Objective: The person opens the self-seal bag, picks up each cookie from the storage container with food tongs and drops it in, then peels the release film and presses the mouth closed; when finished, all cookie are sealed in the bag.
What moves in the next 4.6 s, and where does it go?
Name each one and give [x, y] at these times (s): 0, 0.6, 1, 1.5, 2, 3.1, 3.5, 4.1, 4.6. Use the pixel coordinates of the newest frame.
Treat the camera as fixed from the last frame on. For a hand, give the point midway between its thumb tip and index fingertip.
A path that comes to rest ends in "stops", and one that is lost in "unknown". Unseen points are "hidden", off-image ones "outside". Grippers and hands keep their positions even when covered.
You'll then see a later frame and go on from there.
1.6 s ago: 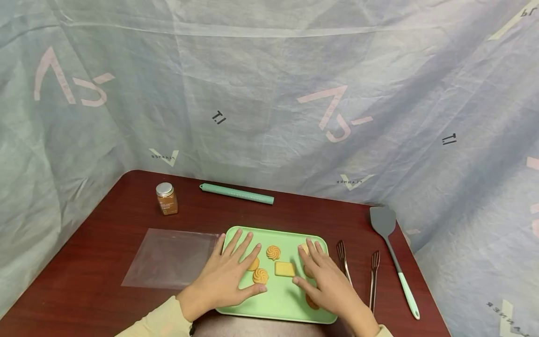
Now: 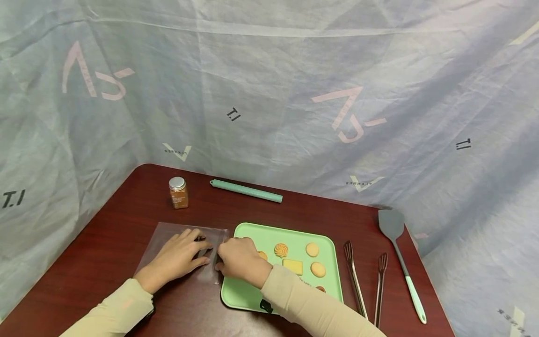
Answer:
clear self-seal plastic bag: [181, 251] [181, 253] [182, 252] [182, 250] [181, 249] [179, 248] [191, 241] [197, 230] [191, 235]
left hand: [213, 255] [214, 257] [214, 258] [213, 257] [211, 255] [211, 250] [204, 218] [180, 202] [163, 202]
right hand: [224, 267] [225, 267] [224, 267] [224, 267] [224, 267] [219, 255] [228, 230] [214, 243] [220, 242]

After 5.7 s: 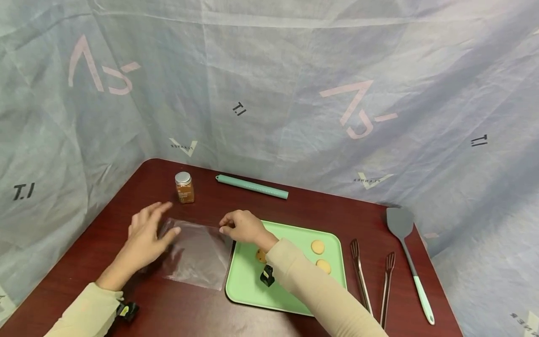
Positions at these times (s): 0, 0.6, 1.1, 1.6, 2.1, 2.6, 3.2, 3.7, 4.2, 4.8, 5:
clear self-seal plastic bag: [194, 253] [188, 252] [193, 244] [186, 256] [155, 252] [149, 249] [188, 252] [188, 252] [188, 253] [186, 248] [186, 248]
left hand: [184, 222] [218, 262] [215, 259] [210, 251] [201, 249] [179, 254] [215, 250] [218, 252] [217, 255] [214, 252] [213, 250]
right hand: [223, 229] [241, 224] [249, 228] [247, 229] [247, 230] [250, 230] [244, 236] [227, 256] [225, 260] [226, 259] [227, 256]

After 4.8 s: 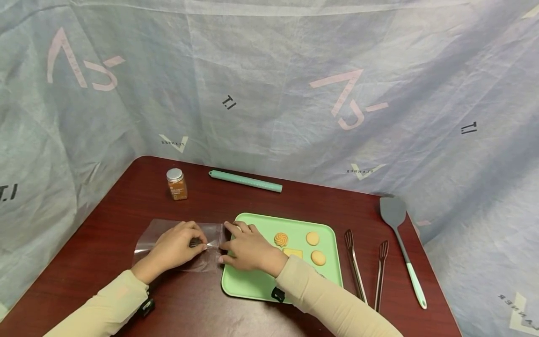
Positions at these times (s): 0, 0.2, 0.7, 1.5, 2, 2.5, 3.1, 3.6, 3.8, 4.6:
clear self-seal plastic bag: [180, 245] [180, 245] [186, 242] [189, 243] stops
metal food tongs: [367, 270] [367, 270] [367, 270] [367, 270] [367, 270] [367, 276] [368, 274] [366, 259] [359, 250] [310, 245]
right hand: [221, 254] [221, 251] [219, 254] [278, 243] [372, 267] [373, 272] [375, 272] [376, 264] [368, 258] [321, 253]

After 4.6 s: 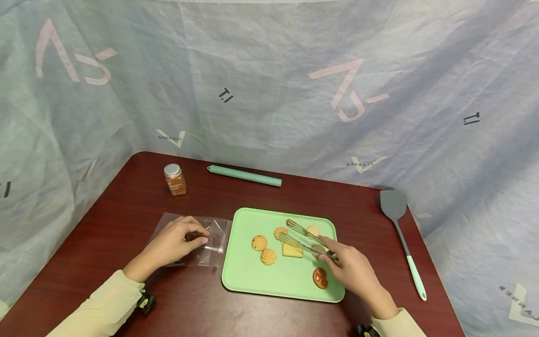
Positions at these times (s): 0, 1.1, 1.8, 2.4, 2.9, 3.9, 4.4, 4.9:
metal food tongs: [309, 241] [306, 236] [302, 235] [254, 241] [235, 241] [229, 240] [221, 238] [226, 238]
swirl butter cookie: [280, 233] [282, 232] [279, 229] [230, 239] [214, 243] [209, 241] [206, 241] [202, 242]
right hand: [321, 248] [316, 243] [312, 242] [268, 245] [250, 246] [242, 244] stops

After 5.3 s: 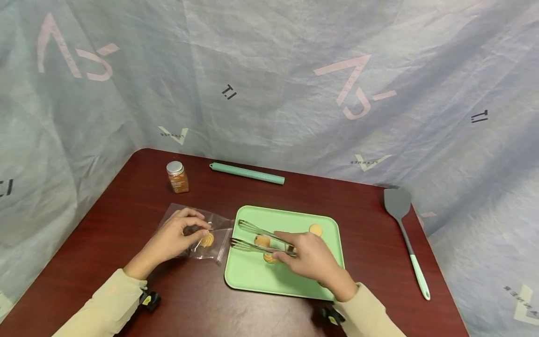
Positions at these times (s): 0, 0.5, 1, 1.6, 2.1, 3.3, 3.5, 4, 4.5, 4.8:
metal food tongs: [261, 241] [335, 239] [341, 243] [329, 241] [333, 245] [283, 239] [258, 240] [234, 238] [226, 238] [223, 236]
plain round cookie: [316, 229] [316, 229] [314, 230] [308, 232] [307, 232] [256, 232] [231, 237] [209, 237] [202, 236] [199, 236]
right hand: [276, 245] [343, 245] [351, 250] [341, 246] [344, 249] [296, 243] [272, 243] [249, 241] [240, 240] [237, 238]

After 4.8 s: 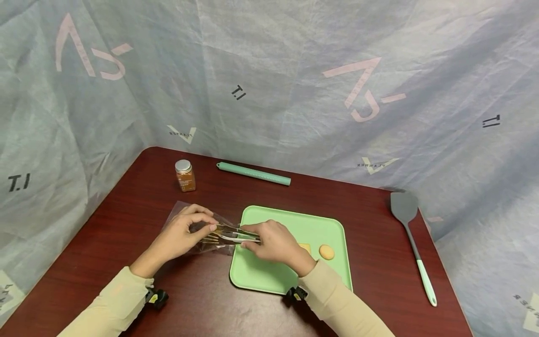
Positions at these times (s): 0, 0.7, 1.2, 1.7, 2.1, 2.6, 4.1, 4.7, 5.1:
metal food tongs: [229, 235] [223, 232] [267, 239] [351, 258] [357, 261] [350, 255] [348, 251] [337, 247] [315, 239]
plain round cookie: [327, 252] [327, 252] [327, 252] [327, 252] [327, 252] [322, 244] [321, 241] [308, 236] [286, 230]
right hand: [243, 237] [237, 233] [280, 242] [360, 264] [368, 267] [361, 261] [359, 259] [349, 253] [326, 246]

